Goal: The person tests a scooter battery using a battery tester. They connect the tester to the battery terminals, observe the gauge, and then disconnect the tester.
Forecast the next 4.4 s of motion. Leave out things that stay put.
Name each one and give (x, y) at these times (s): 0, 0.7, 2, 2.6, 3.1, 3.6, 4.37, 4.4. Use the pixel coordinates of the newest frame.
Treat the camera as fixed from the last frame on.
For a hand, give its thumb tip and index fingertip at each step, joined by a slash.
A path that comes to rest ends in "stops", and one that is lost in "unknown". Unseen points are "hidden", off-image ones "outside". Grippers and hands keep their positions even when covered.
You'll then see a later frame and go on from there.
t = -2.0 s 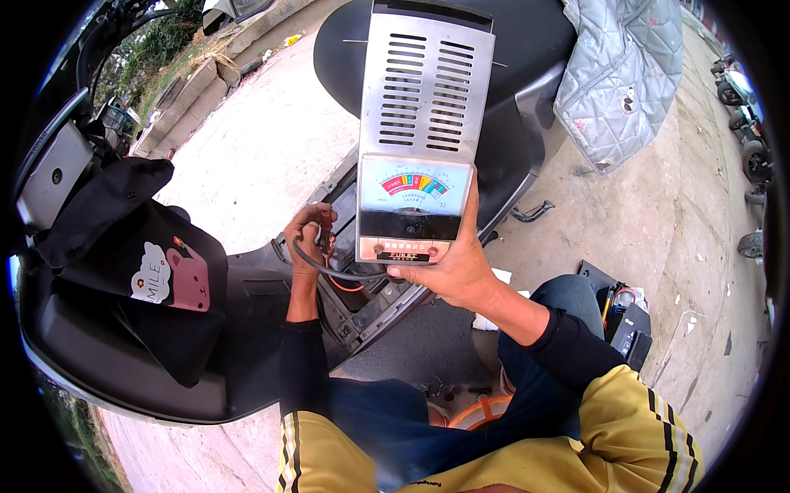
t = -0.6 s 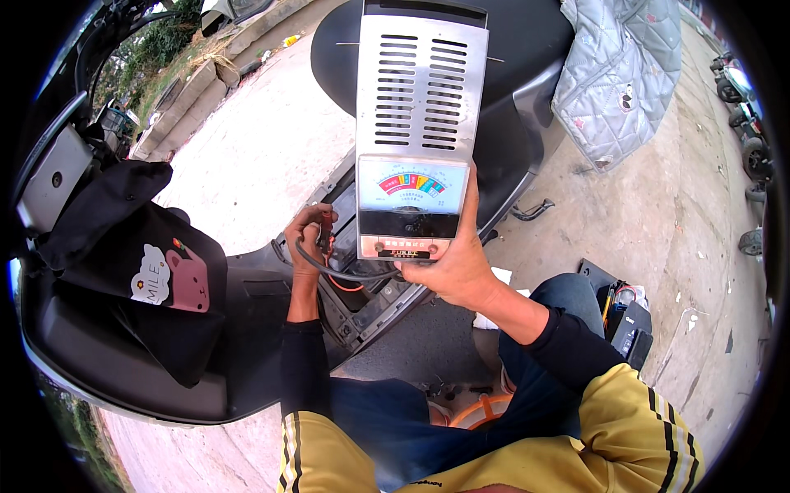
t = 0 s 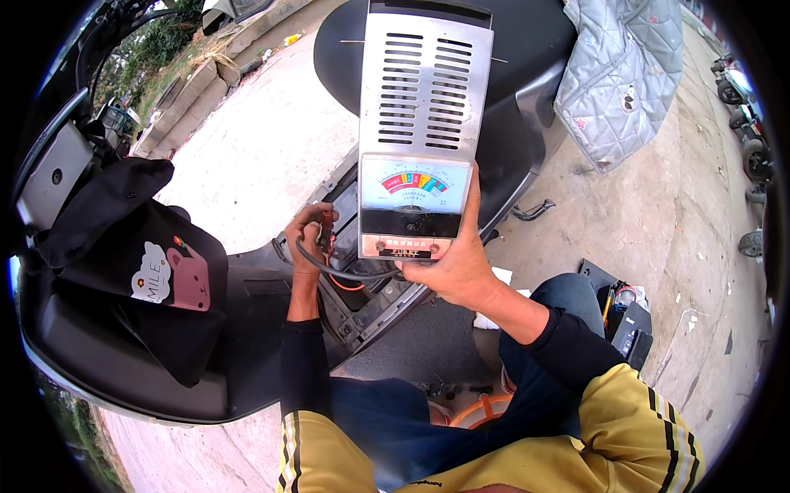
silver battery load tester: (421, 136) hidden (504, 118) (493, 118) (499, 117) (498, 112) (495, 127) (494, 125)
red tester clamp: (326, 230) (326, 231) (454, 311) (465, 281) stops
black tester clamp: hidden hidden (374, 201) (374, 201) (392, 188) (363, 188) (390, 269) (388, 268)
left hand: (314, 222)/(329, 208) (315, 223)/(330, 209) (456, 340)/(453, 290) (385, 261)/(382, 246) (395, 179)/(395, 185) (350, 164)/(373, 169) (379, 266)/(396, 258) (378, 265)/(395, 258)

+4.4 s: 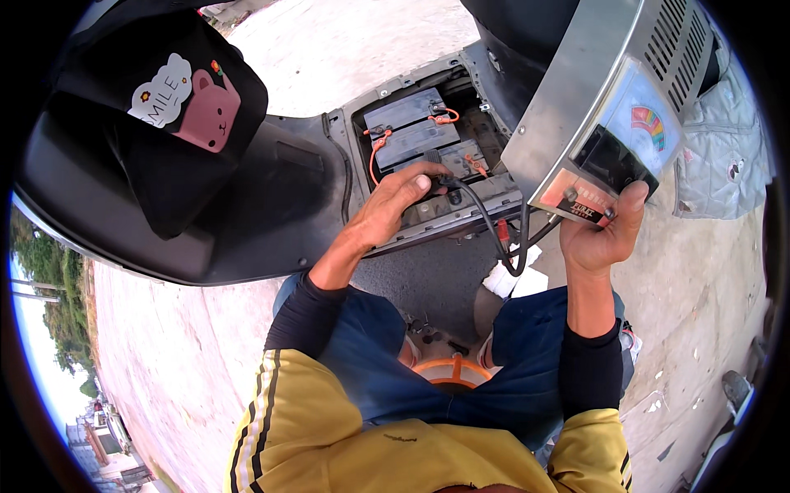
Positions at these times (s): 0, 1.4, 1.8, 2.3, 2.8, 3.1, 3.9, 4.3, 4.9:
silver battery load tester: (620, 99) (609, 101) (605, 103) (606, 103) (607, 103) (609, 102) (601, 103) (614, 109) (601, 131)
black tester clamp: (438, 185) (430, 203) (436, 213) (428, 201) (422, 204) (424, 202) (421, 196) (430, 92) (448, 87)
left hand: (430, 177)/(448, 178) (432, 177)/(454, 194) (439, 185)/(460, 205) (415, 160)/(445, 183) (401, 153)/(437, 176) (404, 155)/(438, 179) (401, 153)/(436, 175) (414, 57)/(443, 73) (442, 56)/(463, 74)

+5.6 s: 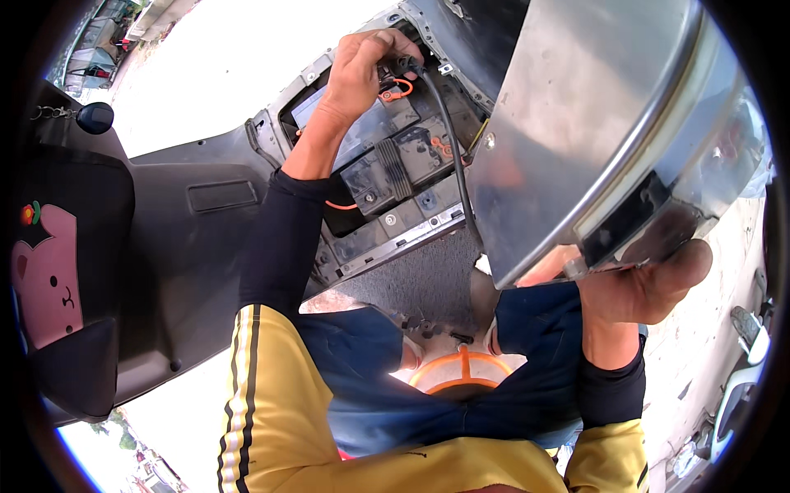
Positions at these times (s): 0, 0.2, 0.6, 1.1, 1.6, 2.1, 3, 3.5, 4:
silver battery load tester: (623, 129) (606, 147) (601, 134) (605, 134) (602, 128) (621, 122) (649, 134) (649, 149) (697, 89)
red tester clamp: (497, 238) (497, 238) (497, 238) (497, 238) (497, 238) (497, 238) (497, 238) (497, 238) (478, 244)
black tester clamp: (395, 67) (397, 62) (372, 65) (369, 65) (374, 63) (376, 60) (381, 63) (385, 78) (385, 78)
left hand: (379, 37)/(411, 54) (368, 31)/(402, 43) (333, 23)/(368, 32) (331, 27)/(367, 38) (325, 36)/(365, 37) (343, 41)/(381, 35) (365, 36)/(384, 36) (437, 231)/(421, 203) (494, 243)/(485, 241)
right hand: (696, 289)/(659, 175) (683, 268)/(657, 170) (668, 248)/(681, 187) (655, 221)/(685, 192) (605, 225)/(638, 210) (608, 212)/(649, 206) (685, 203)/(699, 150) (684, 190)/(675, 136) (700, 186)/(679, 116)

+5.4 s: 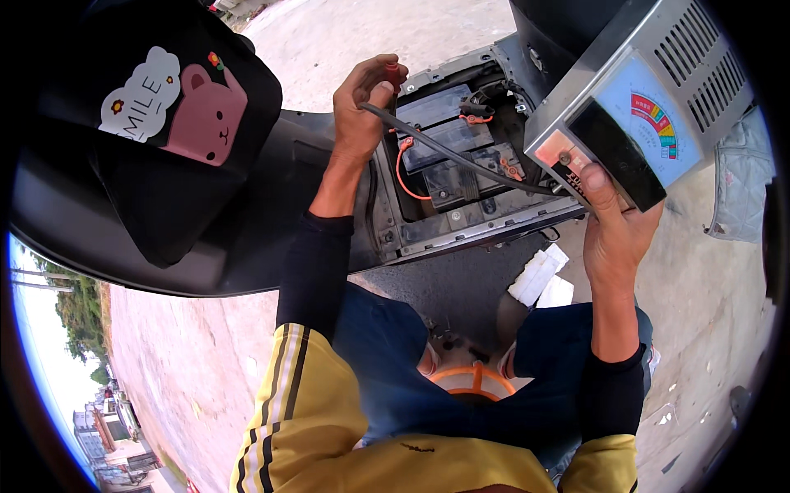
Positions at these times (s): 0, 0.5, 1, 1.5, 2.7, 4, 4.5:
silver battery load tester: (642, 101) (636, 109) (659, 121) (652, 127) (635, 131) (627, 137) (628, 138)
red tester clamp: (393, 79) (422, 95) (528, 249) stops
black tester clamp: (475, 108) (475, 108) (475, 108) (492, 95) (397, 104) (409, 106) (411, 107)
left hand: (391, 83)/(396, 59) (417, 107)/(428, 76) (439, 163)/(468, 125) (505, 94)/(499, 85) (384, 74)/(408, 78) (403, 83)/(425, 89) (405, 88)/(428, 89)
right hand: (592, 171)/(612, 136) (601, 184)/(620, 145) (636, 198)/(644, 159) (636, 198)/(637, 172) (621, 201)/(635, 154) (636, 212)/(640, 160) (642, 215)/(640, 163)

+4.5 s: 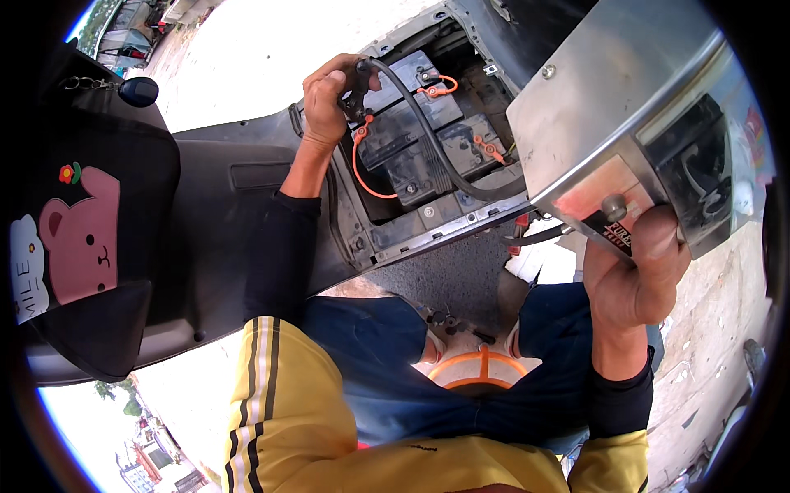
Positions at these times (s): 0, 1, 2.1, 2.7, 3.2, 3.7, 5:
silver battery load tester: (648, 117) (667, 126) (709, 105) (710, 90) (710, 79) (714, 98) (698, 75)
red tester clamp: (518, 233) (518, 233) (518, 233) (520, 262) (491, 280) (524, 305) (405, 11)
black tester clamp: (355, 92) (373, 81) (363, 101) stops
left hand: (339, 73)/(371, 66) (347, 58)/(374, 51) (479, 261)/(468, 198) (534, 286)/(532, 276) (497, 306)/(500, 295) (522, 318)/(530, 296) outside
right hand: (667, 236)/(664, 153) (635, 232)/(641, 138) (660, 214)/(670, 127) unknown

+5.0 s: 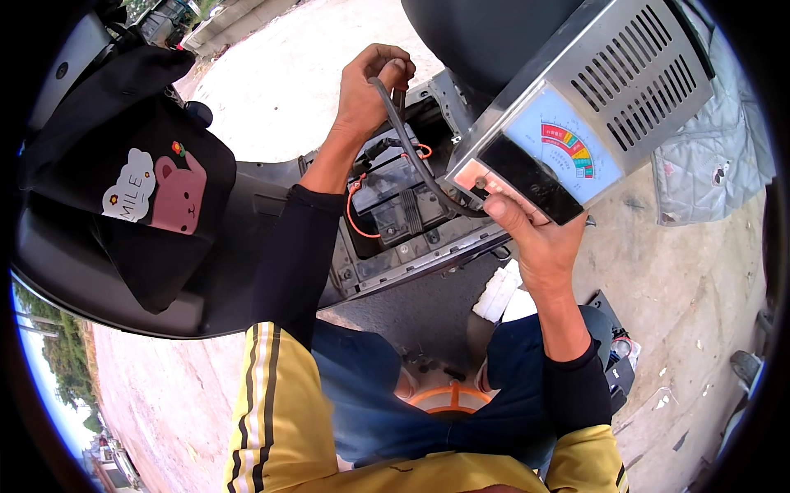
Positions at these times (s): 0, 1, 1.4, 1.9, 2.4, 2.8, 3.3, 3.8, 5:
silver battery load tester: (580, 121) (575, 137) (575, 126) (590, 117) (592, 114) (593, 119) (589, 114) stops
red tester clamp: (399, 94) (412, 107) (420, 103) (407, 102) stops
left hand: (403, 62)/(410, 61) (426, 79)/(429, 84) (426, 87)/(429, 90) (419, 89)/(422, 92) (420, 85)/(423, 90) (416, 87)/(421, 89) stops
right hand: (495, 199)/(515, 162) (495, 197)/(512, 167) (500, 202)/(524, 158) (502, 197)/(586, 158) (489, 208)/(598, 163) stops

